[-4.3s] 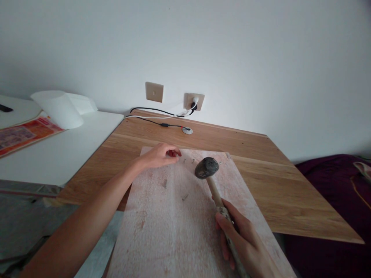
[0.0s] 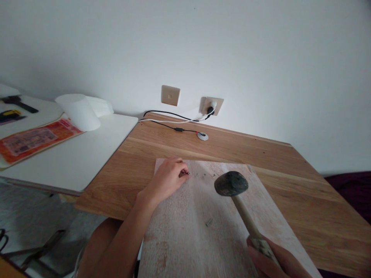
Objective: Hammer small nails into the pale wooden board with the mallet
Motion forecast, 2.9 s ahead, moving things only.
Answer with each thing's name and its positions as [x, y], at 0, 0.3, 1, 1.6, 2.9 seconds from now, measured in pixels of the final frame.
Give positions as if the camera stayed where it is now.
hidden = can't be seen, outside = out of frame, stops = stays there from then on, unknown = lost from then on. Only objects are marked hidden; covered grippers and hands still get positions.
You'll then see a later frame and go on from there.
black rubber mallet with wooden handle: hidden [219, 190] [213, 186] [210, 189] [207, 189]

